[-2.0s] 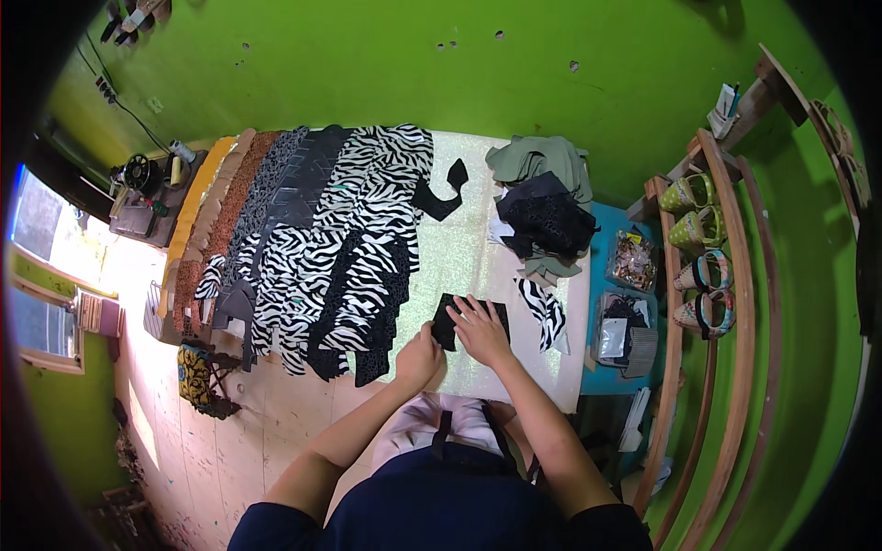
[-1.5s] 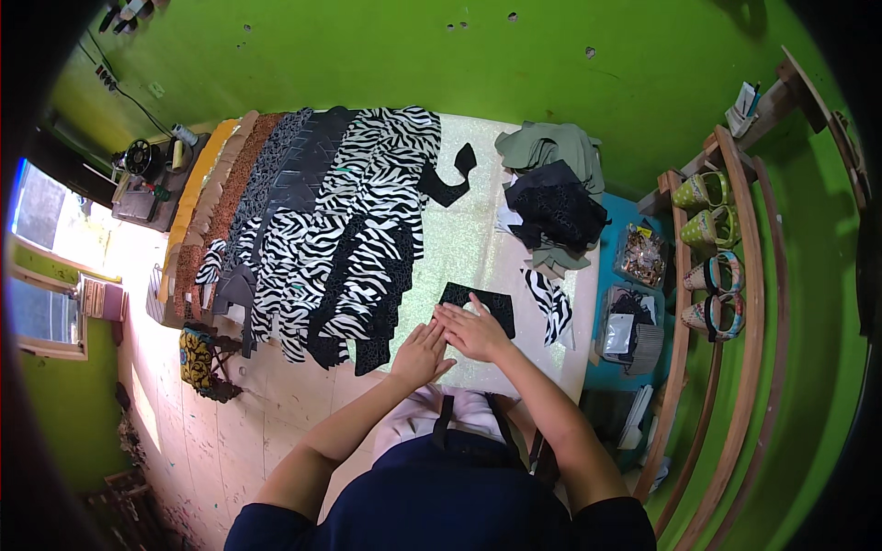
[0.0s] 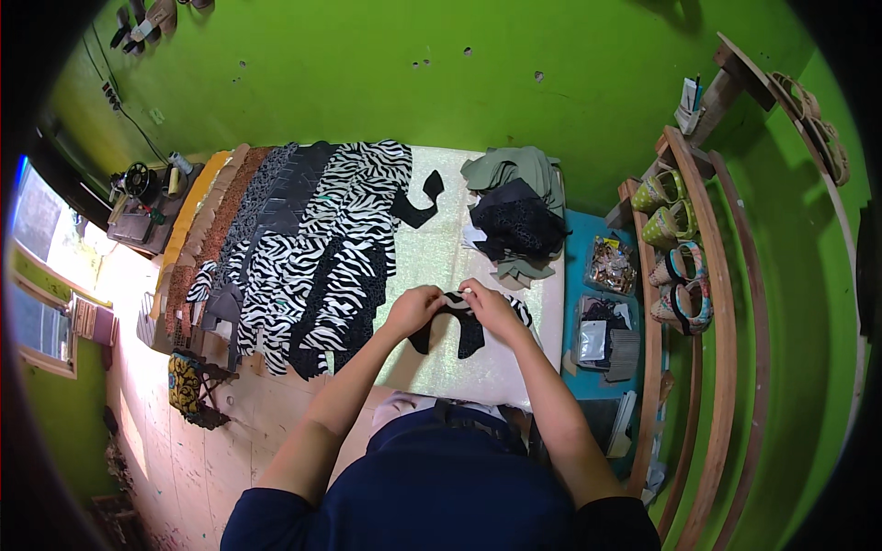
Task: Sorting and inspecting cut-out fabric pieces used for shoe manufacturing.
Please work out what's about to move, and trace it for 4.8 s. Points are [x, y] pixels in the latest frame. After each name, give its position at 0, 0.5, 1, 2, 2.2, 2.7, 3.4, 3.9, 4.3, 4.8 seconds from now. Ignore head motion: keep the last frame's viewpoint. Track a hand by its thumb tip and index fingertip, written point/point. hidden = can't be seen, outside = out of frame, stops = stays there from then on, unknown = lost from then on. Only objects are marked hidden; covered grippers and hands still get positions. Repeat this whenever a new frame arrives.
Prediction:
black U-shaped fabric piece: [449, 311] [444, 308] [447, 309] [339, 348] [333, 345] [342, 349] hidden hidden hidden hidden
black U-shaped fabric piece: [416, 215] [416, 215] [416, 215] [416, 215] [416, 215] [416, 215] [416, 215] [427, 210] [437, 221] [435, 295]
zebra-print fabric strip: [453, 299] [446, 313] [448, 313] [339, 343] [333, 342] [341, 344] hidden hidden hidden hidden
left hand: [441, 299]/[436, 292] [432, 313]/[424, 312] [432, 315]/[431, 299] [318, 340]/[310, 328] [313, 343]/[308, 328] [335, 358]/[335, 351] [421, 248]/[418, 239] [427, 206]/[435, 189] [425, 219]/[423, 213] [420, 282]/[423, 280]
right hand: [464, 299]/[463, 291] [460, 318]/[465, 307] [462, 316]/[473, 293] [359, 344]/[364, 328] [352, 345]/[358, 328] [353, 354]/[352, 347] [433, 243]/[429, 234] [432, 212]/[431, 207] [442, 226]/[439, 216] [456, 309]/[450, 298]

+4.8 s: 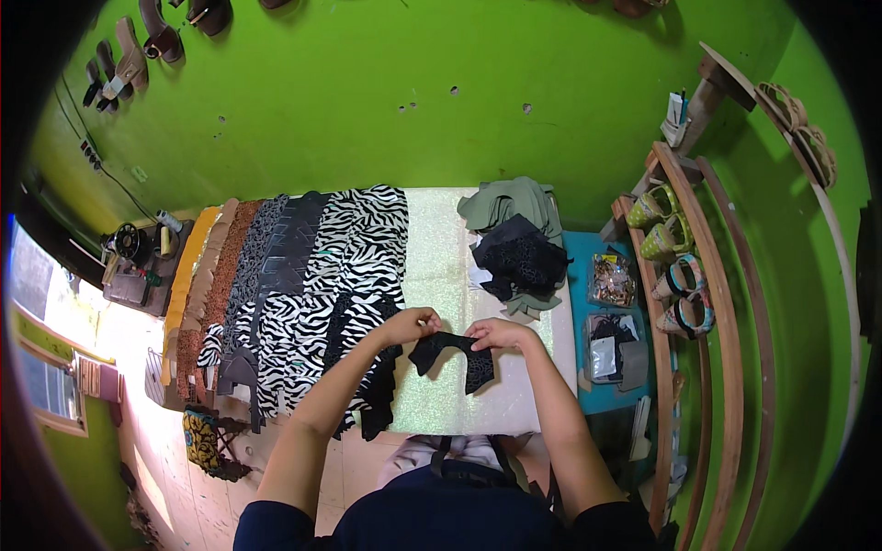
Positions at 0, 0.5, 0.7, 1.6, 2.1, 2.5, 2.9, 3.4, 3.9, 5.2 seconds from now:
black U-shaped fabric piece: [453, 343] [464, 335] [472, 340] [474, 358] [474, 358] [474, 358] [474, 358] [460, 343] [466, 339] [456, 335]
zebra-print fabric strip: hidden hidden [519, 339] [489, 339] [490, 337] [494, 338] [477, 316] [451, 333] stops
small stack of zebra-print strips: [527, 347] [527, 347] [526, 348] [526, 353] [537, 355] [510, 372] [528, 362] [528, 362] [523, 342] [526, 340]
left hand: [435, 328]/[437, 324] [439, 327]/[439, 321] [456, 337]/[457, 329] [471, 336]/[472, 334] [476, 334]/[478, 331] [480, 335]/[484, 333] [454, 316]/[457, 313] [428, 338]/[423, 335] [431, 335]/[433, 335] [435, 342]/[436, 324]
right hand: [472, 348]/[464, 337] [521, 346]/[531, 333] [520, 348]/[530, 333] [525, 342]/[530, 321] [494, 346]/[501, 332] [513, 347]/[516, 345] [501, 328]/[501, 322] [471, 340]/[480, 333] [525, 318]/[535, 307] [471, 341]/[478, 328]

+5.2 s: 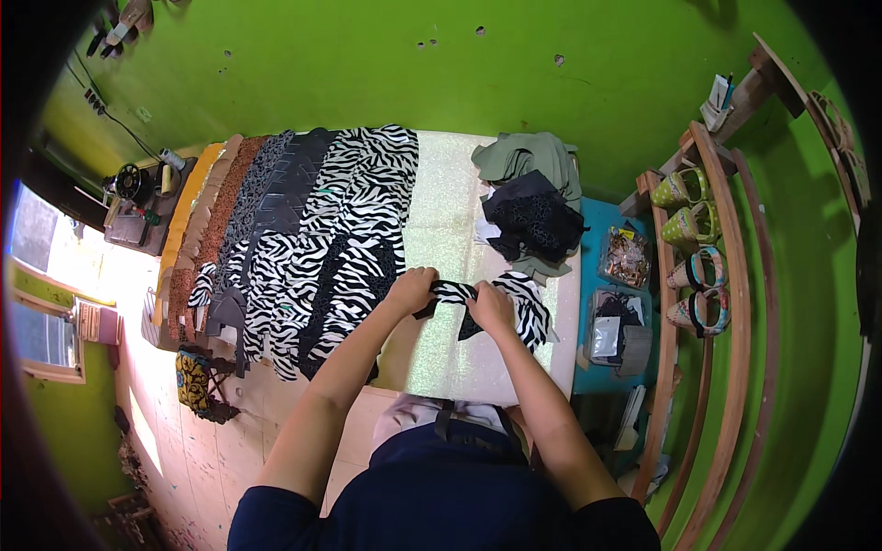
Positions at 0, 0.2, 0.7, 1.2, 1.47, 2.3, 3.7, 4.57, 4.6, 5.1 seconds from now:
black U-shaped fabric piece: [455, 295] [456, 291] [418, 251] [322, 343] [294, 372] [284, 385] hidden hidden hidden hidden
black U-shaped fabric piece: hidden hidden hidden hidden hidden hidden [534, 231] [480, 301] [479, 303] [467, 300]
zebra-print fabric strip: [453, 292] [454, 295] [433, 278] [353, 343] [345, 362] [348, 359] hidden hidden hidden hidden
left hand: [434, 297]/[437, 279] [432, 297]/[432, 286] [412, 280]/[407, 261] [334, 349]/[323, 333] [327, 366]/[318, 347] [346, 387]/[338, 354] [509, 269]/[506, 236] [476, 303]/[477, 297] [476, 304]/[478, 297] [442, 300]/[440, 295]
right hand: [471, 301]/[480, 288] [470, 302]/[479, 296] [452, 287]/[460, 282] [377, 349]/[384, 336] [366, 363]/[376, 349] [353, 380]/[361, 351] [555, 230]/[557, 224] [490, 301]/[490, 263] [485, 305]/[484, 273] [485, 308]/[485, 298]

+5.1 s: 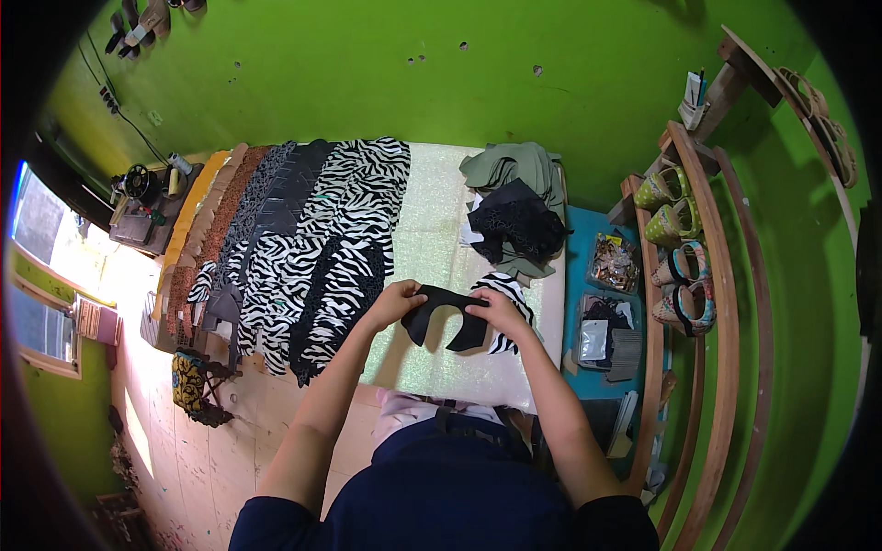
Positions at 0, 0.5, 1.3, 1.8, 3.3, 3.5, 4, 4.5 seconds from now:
black U-shaped fabric piece: [448, 300] [436, 291] [449, 298] [464, 302] [421, 209] [418, 169] [413, 152] [414, 153]
zebra-print fabric strip: hidden hidden [492, 285] [464, 289] [420, 212] [416, 170] [413, 152] [411, 152]
left hand: [423, 299]/[421, 296] [437, 290]/[441, 284] [423, 298]/[421, 283] [453, 293]/[449, 277] [404, 215]/[397, 206] [397, 173]/[389, 163] [393, 159]/[390, 146] [486, 230]/[483, 218]
right hand: [465, 307]/[466, 299] [453, 299]/[453, 276] [493, 293]/[513, 276] [481, 289]/[483, 282] [441, 219]/[448, 207] [435, 178]/[444, 165] [436, 158]/[437, 156] [516, 224]/[531, 213]

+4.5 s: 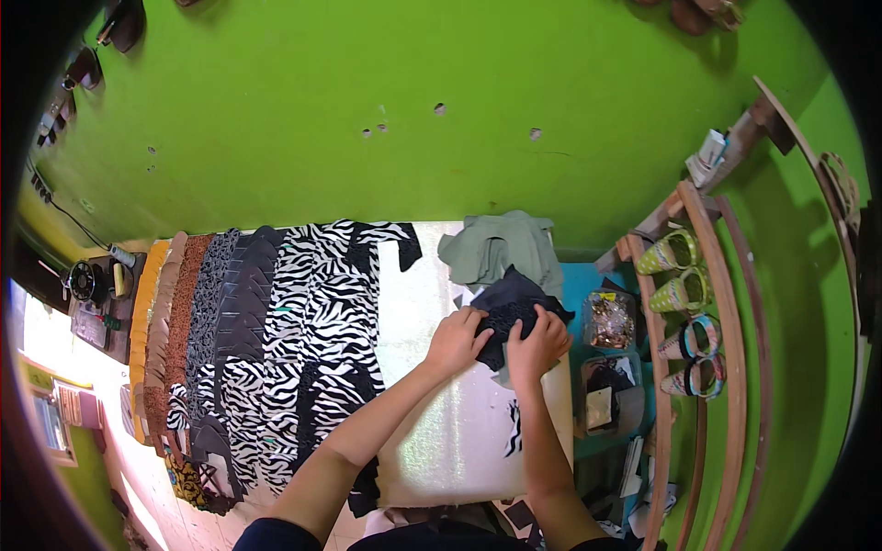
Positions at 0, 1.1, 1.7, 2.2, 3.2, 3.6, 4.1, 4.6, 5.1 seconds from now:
black U-shaped fabric piece: [507, 318] [502, 321] [523, 329] [478, 380] [452, 407] [462, 416] [458, 415] [449, 406] [453, 408]
zebra-print fabric strip: hidden hidden hidden hidden [518, 404] [522, 407] [466, 407] [449, 405] [453, 409]
left hand: [488, 331]/[482, 317] [487, 344]/[480, 328] [514, 335]/[502, 303] [459, 369]/[455, 367] [430, 422]/[421, 404] [478, 428]/[477, 408] [449, 412]/[443, 410] [433, 410]/[425, 408] [432, 413]/[435, 387]
right hand: [520, 320]/[537, 307] [513, 327]/[526, 302] [537, 318]/[534, 304] [511, 368]/[516, 361] [500, 421]/[522, 401] [515, 422]/[528, 412] [477, 415]/[479, 410] [468, 408]/[478, 408] [471, 410]/[483, 391]

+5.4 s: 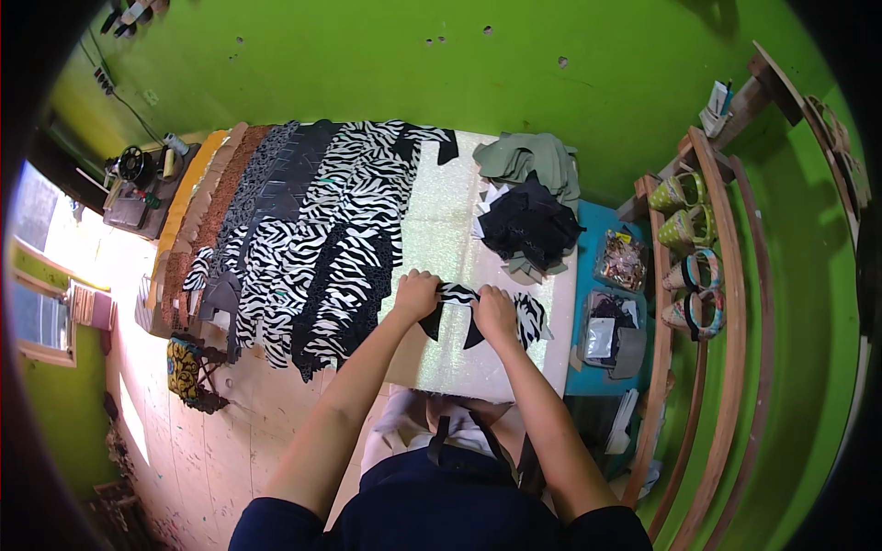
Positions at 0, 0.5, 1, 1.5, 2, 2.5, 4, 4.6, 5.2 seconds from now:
black U-shaped fabric piece: [456, 295] [431, 219] [424, 147] stops
black U-shaped fabric piece: hidden hidden hidden hidden [516, 225] [512, 200] [464, 308] stops
zebra-print fabric strip: [458, 293] [432, 219] [424, 148] stops
zebra-print fabric strip: hidden hidden hidden hidden hidden [529, 314] hidden [523, 306] [462, 304]
left hand: [438, 298]/[439, 283] [417, 224]/[404, 221] [404, 159]/[398, 154] [431, 172]/[432, 159] [504, 231]/[493, 218] [492, 200]/[495, 196] [441, 299]/[437, 280] [488, 312]/[485, 304] [444, 301]/[441, 305]
right hand: [474, 302]/[483, 295] [456, 229]/[462, 221] [445, 157]/[452, 147] [451, 175]/[454, 170] [524, 215]/[537, 212] [516, 206]/[519, 184] [494, 303]/[500, 289] [516, 313]/[532, 294] [480, 306]/[487, 308]

